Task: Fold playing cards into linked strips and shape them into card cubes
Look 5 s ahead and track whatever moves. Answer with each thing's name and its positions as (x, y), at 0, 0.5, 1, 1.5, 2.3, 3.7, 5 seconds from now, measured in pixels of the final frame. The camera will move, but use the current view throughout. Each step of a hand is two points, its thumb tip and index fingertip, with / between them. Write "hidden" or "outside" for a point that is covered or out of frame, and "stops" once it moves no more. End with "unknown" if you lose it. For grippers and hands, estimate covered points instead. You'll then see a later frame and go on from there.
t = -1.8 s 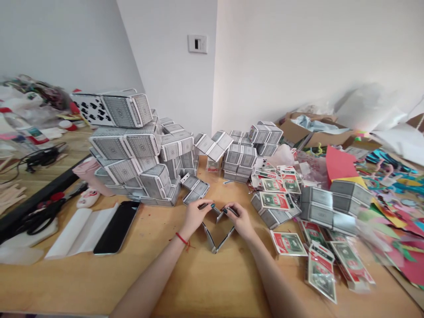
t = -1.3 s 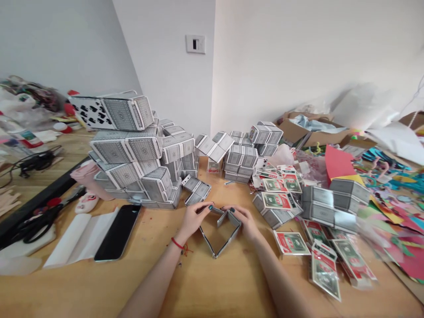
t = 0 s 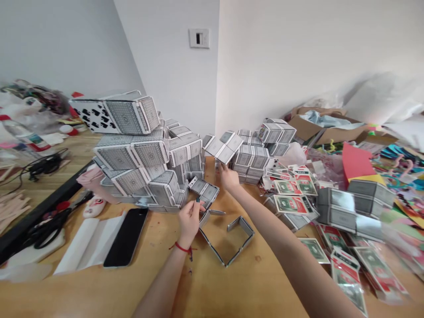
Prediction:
red and green card box: (221, 165) (229, 181) (240, 199) (242, 201) (242, 208) (237, 206) (238, 208)
left hand: (198, 203)/(203, 209) (170, 227)/(168, 231) (170, 230)/(169, 232) (237, 210)/(234, 199) (230, 209)/(237, 204) (219, 205)/(221, 202) (226, 207)/(229, 206)
right hand: (223, 173)/(220, 165) (230, 183)/(230, 182) (248, 199)/(249, 197) (250, 208)/(249, 205) (247, 210)/(245, 206) (237, 210)/(237, 204) (237, 211)/(237, 207)

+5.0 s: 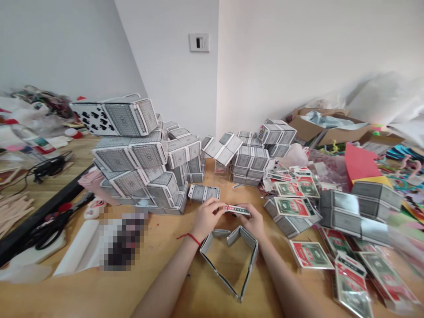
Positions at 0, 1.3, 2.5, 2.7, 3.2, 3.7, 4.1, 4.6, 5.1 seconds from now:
red and green card box: (237, 210) (241, 209) (243, 209) (243, 209) (241, 210) (244, 210) (250, 204) (242, 210) (241, 212)
left hand: (226, 209)/(229, 208) (229, 207)/(231, 209) (233, 207)/(233, 209) (231, 206)/(233, 208) (230, 208)/(231, 213) (233, 210)/(234, 214) (227, 219)/(228, 226) (223, 195)/(225, 196) (233, 210)/(226, 209)
right hand: (237, 214)/(236, 209) (241, 213)/(240, 210) (240, 212)/(242, 208) (240, 212)/(241, 208) (240, 214)/(240, 211) (242, 210)/(245, 206) (254, 203)/(252, 204) (246, 207)/(246, 206) (245, 209)/(244, 205)

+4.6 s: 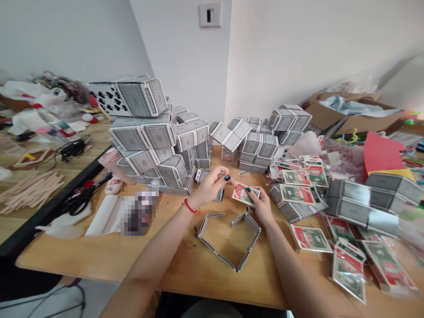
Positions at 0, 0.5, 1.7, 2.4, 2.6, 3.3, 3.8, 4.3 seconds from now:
left hand: (227, 178)/(229, 179) (236, 193)/(230, 192) (234, 194)/(229, 199) (233, 194)/(229, 201) (233, 194)/(229, 201) (234, 179)/(239, 185) (298, 180)/(315, 166) (243, 177)/(246, 170)

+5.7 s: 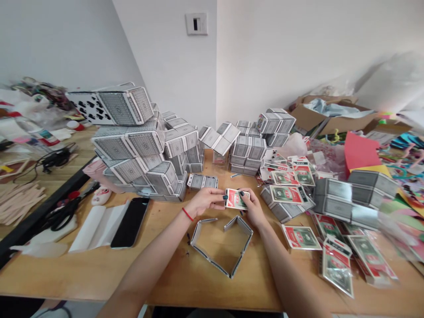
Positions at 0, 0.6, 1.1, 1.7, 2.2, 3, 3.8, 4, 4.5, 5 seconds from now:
red and green card box: (237, 199) (236, 201) (235, 200) (233, 200) (237, 204) (234, 195) (233, 199) (236, 198) (242, 197) (239, 182)
left hand: (226, 199)/(229, 195) (231, 203)/(229, 202) (232, 199)/(230, 201) (229, 200)/(223, 205) (232, 204)/(233, 191) (234, 196)/(230, 196) (227, 198)/(233, 196) (227, 195)/(230, 193) (234, 195)/(235, 193) (233, 193)/(237, 190)
right hand: (242, 195)/(239, 193) (240, 197)/(238, 196) (241, 195)/(239, 192) (242, 194)/(239, 193) (241, 195)/(237, 198) (239, 195)/(235, 193) (241, 196)/(238, 192) (246, 193)/(239, 191) (250, 193)/(247, 191) (248, 192)/(248, 184)

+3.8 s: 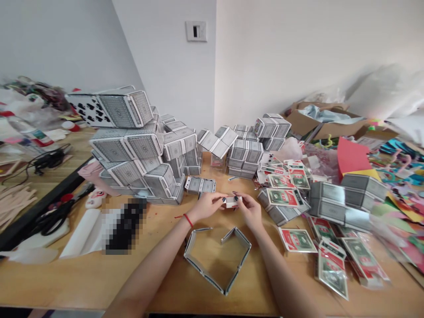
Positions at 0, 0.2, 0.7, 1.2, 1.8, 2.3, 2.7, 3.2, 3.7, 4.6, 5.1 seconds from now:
red and green card box: (231, 201) (233, 200) (240, 200) (238, 184) (237, 184) (234, 191) (237, 191) (248, 186) (246, 187) (263, 184) (257, 183)
deck of playing cards: hidden hidden hidden hidden hidden hidden hidden (234, 198) (231, 200) (212, 200) (231, 206)
single card with pink and yellow print: hidden hidden hidden hidden hidden hidden hidden hidden hidden (219, 197) (238, 203)
left hand: (225, 201)/(231, 199) (225, 198)/(228, 196) (232, 198)/(233, 196) (230, 196)/(234, 193) (234, 197)/(228, 191) (233, 190)/(234, 184) (239, 188)/(240, 180) (235, 197)/(236, 195) (235, 194)/(230, 197) (209, 202)/(207, 205) (231, 204)/(227, 204)
right hand: (238, 199)/(236, 195) (244, 196)/(237, 194) (247, 196)/(245, 194) (246, 195)/(245, 187) (242, 197)/(240, 194) (244, 202)/(238, 194) (240, 198)/(238, 192) (249, 193)/(248, 191) (246, 195)/(243, 191) (275, 186)/(275, 188) (273, 182)/(273, 184)

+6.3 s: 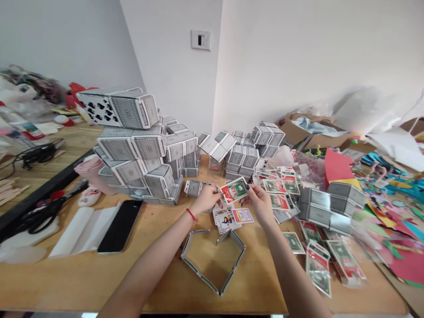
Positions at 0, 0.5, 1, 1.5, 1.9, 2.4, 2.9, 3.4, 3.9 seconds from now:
heart-shaped linked card strip: (214, 260) (214, 260) (214, 260) (215, 260) (217, 240) stops
red and green card box: (235, 190) (273, 184) stops
single card with pink and yellow print: (243, 215) (243, 215) (241, 215) (241, 215) (232, 207) (226, 207) (222, 207) (219, 207) (217, 205)
left hand: (223, 195)/(223, 201) (215, 203)/(214, 194) (204, 205)/(206, 201) (193, 241)/(204, 222) (197, 211)/(205, 208) (201, 207)/(205, 201) (203, 204)/(205, 202) stops

